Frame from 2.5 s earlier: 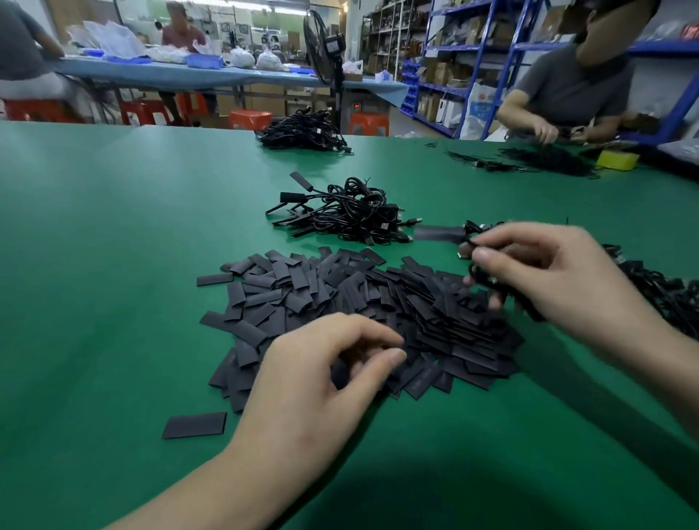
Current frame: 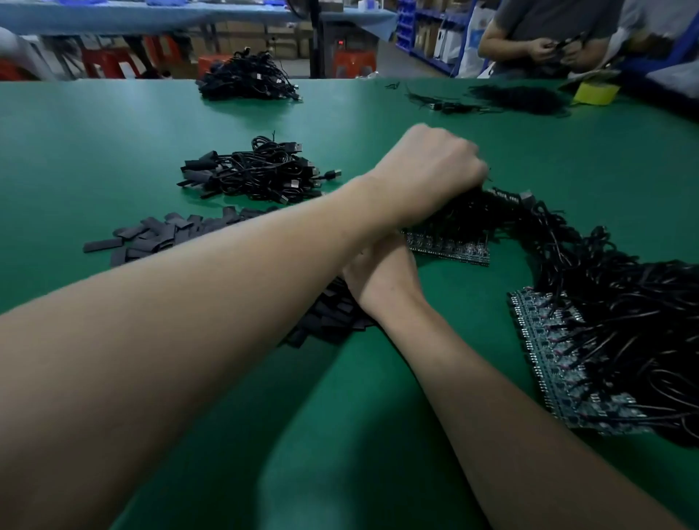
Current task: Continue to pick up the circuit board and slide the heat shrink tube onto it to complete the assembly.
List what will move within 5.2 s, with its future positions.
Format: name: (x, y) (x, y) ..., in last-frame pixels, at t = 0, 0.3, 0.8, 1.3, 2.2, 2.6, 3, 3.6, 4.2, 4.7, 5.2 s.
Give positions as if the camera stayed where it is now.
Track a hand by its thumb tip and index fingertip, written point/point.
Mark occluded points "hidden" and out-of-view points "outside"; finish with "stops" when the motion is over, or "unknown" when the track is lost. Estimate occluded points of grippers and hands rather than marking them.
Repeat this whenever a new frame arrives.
row of green circuit boards with black cables: (497, 197) (466, 216) (375, 271) (128, 421) (215, 365) (188, 383) (202, 385) (201, 388) (221, 396) stops
small circuit board with black cable: hidden hidden hidden hidden (145, 380) (157, 376) (165, 381) (146, 388) (113, 316) (244, 267) (223, 301)

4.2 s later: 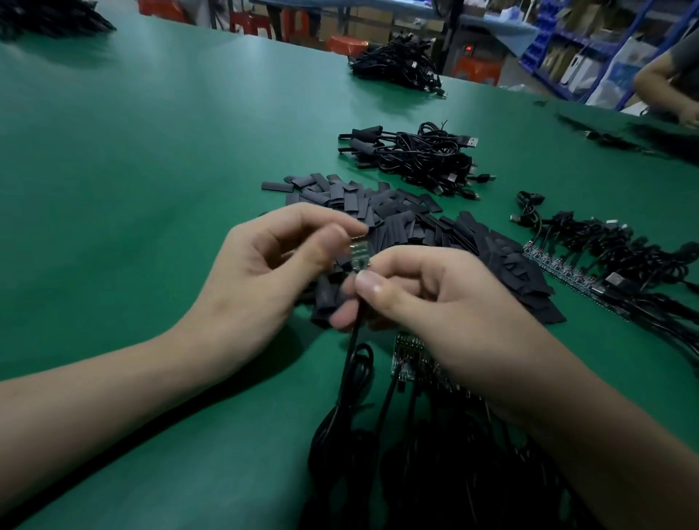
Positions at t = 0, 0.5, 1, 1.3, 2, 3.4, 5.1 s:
small circuit board with black cable: (358, 256) (486, 247) (433, 273) (431, 286) (434, 286) (419, 320) (404, 304)
black heat shrink tube: hidden hidden (375, 280) (392, 310) (399, 292) (394, 312) (388, 301)
left hand: (348, 237)/(361, 232) (379, 307)/(373, 292) (352, 272)/(370, 271) (378, 301)/(398, 296) (402, 308)/(399, 281) (391, 315)/(389, 308) (400, 308)/(405, 285)
right hand: (353, 282)/(341, 298) (483, 259)/(485, 279) (444, 277)/(441, 298) (412, 297)/(425, 322) (445, 285)/(445, 316) (425, 316)/(429, 343) (422, 306)/(413, 301)

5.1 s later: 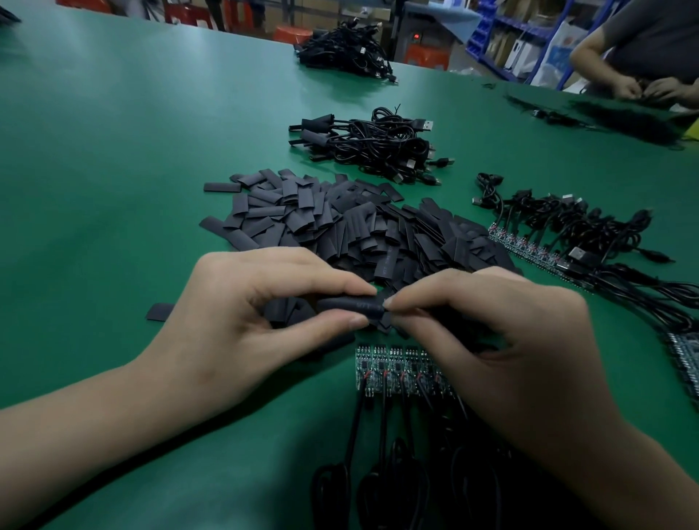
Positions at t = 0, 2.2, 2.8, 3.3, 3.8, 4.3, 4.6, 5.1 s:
row of green circuit boards with black cables: (413, 373) (413, 373) (412, 370) (409, 358) (402, 347) (399, 353) (409, 366) (392, 375)
small circuit board with black cable: (369, 307) (344, 270) (376, 101) hidden hidden hidden hidden hidden
black heat shrink tube: (352, 306) (336, 263) (369, 97) hidden hidden hidden hidden hidden
small circuit board with black cable: hidden hidden (355, 368) (357, 355) (358, 340) (356, 341) (356, 340) (345, 263)
left hand: (365, 312)/(369, 286) (370, 286)/(349, 212) (408, 377)/(377, 339) (400, 386)/(370, 330) (385, 373)/(371, 326) (370, 337)/(383, 292) (381, 325)/(391, 282) (356, 258)/(349, 242)
right hand: (389, 307)/(379, 303) (364, 323)/(368, 295) (397, 121)/(404, 115) (335, 116)/(344, 110) (367, 346)/(385, 355) (369, 341)/(377, 348) (371, 348)/(380, 355) (338, 304)/(329, 320)

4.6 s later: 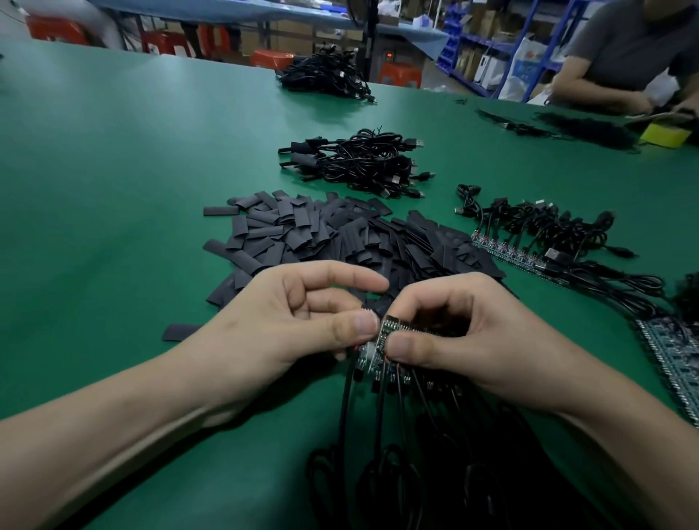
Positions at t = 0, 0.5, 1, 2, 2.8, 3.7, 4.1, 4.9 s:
row of green circuit boards with black cables: (415, 361) (401, 369) stops
small circuit board with black cable: (366, 342) (351, 275) (466, 209) (388, 297) (383, 310) (376, 329) (374, 308) (366, 313)
black heat shrink tube: hidden hidden (327, 318) (346, 317) (347, 305) (345, 330) (345, 309) (348, 313)
left hand: (387, 327)/(392, 289) (362, 270)/(354, 256) (360, 332)/(340, 301) (366, 328)/(362, 304) (362, 320)/(360, 296) (380, 337)/(377, 317) (365, 319)/(369, 296) (365, 319)/(370, 296)
right hand: (379, 349)/(387, 355) (347, 311)/(339, 327) (483, 211)/(464, 247) (367, 312)/(380, 334) (397, 299)/(405, 347) (376, 321)/(377, 356) (395, 311)/(392, 308) (384, 319)/(386, 320)

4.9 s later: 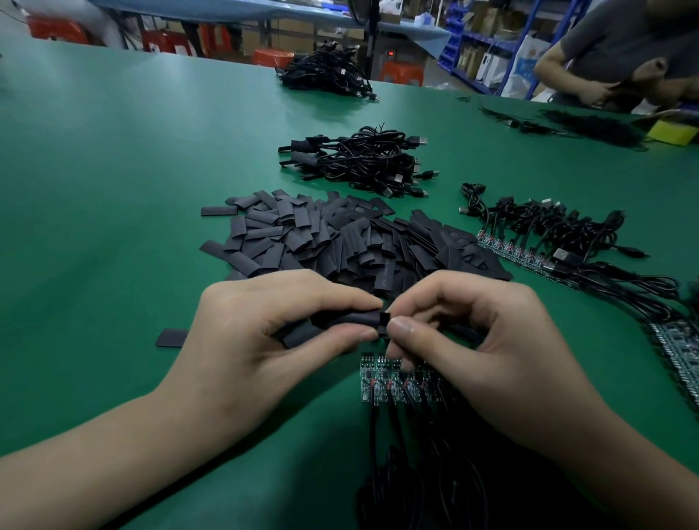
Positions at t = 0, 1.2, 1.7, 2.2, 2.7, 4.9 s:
row of green circuit boards with black cables: (410, 382) (410, 382) (412, 373) (406, 369) (407, 359) (414, 382)
small circuit board with black cable: (369, 319) (355, 286) (414, 151) hidden hidden hidden
black heat shrink tube: (349, 319) (350, 279) (409, 147) hidden hidden hidden
small circuit board with black cable: hidden hidden (365, 372) (365, 373) (370, 354) (451, 137)
left hand: (368, 327)/(373, 302) (367, 323)/(360, 260) (413, 375)/(378, 350) (415, 409)/(391, 353) (397, 385)/(383, 344) (347, 331)/(336, 322)
right hand: (388, 325)/(390, 327) (382, 337)/(386, 316) (442, 175)/(443, 176) (343, 124)/(330, 118) (368, 279)/(373, 308) (409, 203)/(403, 204)

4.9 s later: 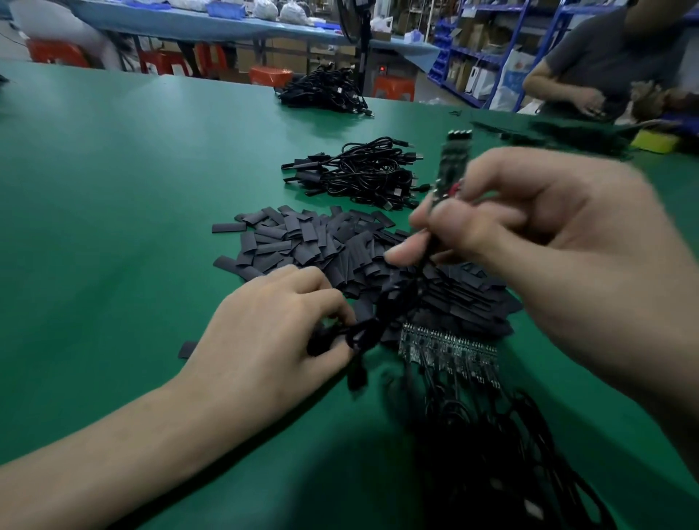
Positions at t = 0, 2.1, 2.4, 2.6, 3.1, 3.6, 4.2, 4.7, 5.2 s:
small circuit board with black cable: (452, 166) (399, 342) (397, 338) (396, 339) (391, 344) (384, 322) (381, 319) (374, 320) (372, 313)
black heat shrink tube: hidden hidden (368, 334) (365, 334) (368, 344) (359, 322) (359, 316) (360, 319) (359, 312)
right hand: (417, 223)/(412, 223) (403, 338)/(417, 365) (399, 338)/(415, 364) (399, 340)/(418, 365) (390, 343)/(398, 354) (399, 330)/(401, 327) (399, 324)/(407, 326) (394, 327)/(406, 323) (396, 321)/(402, 324)

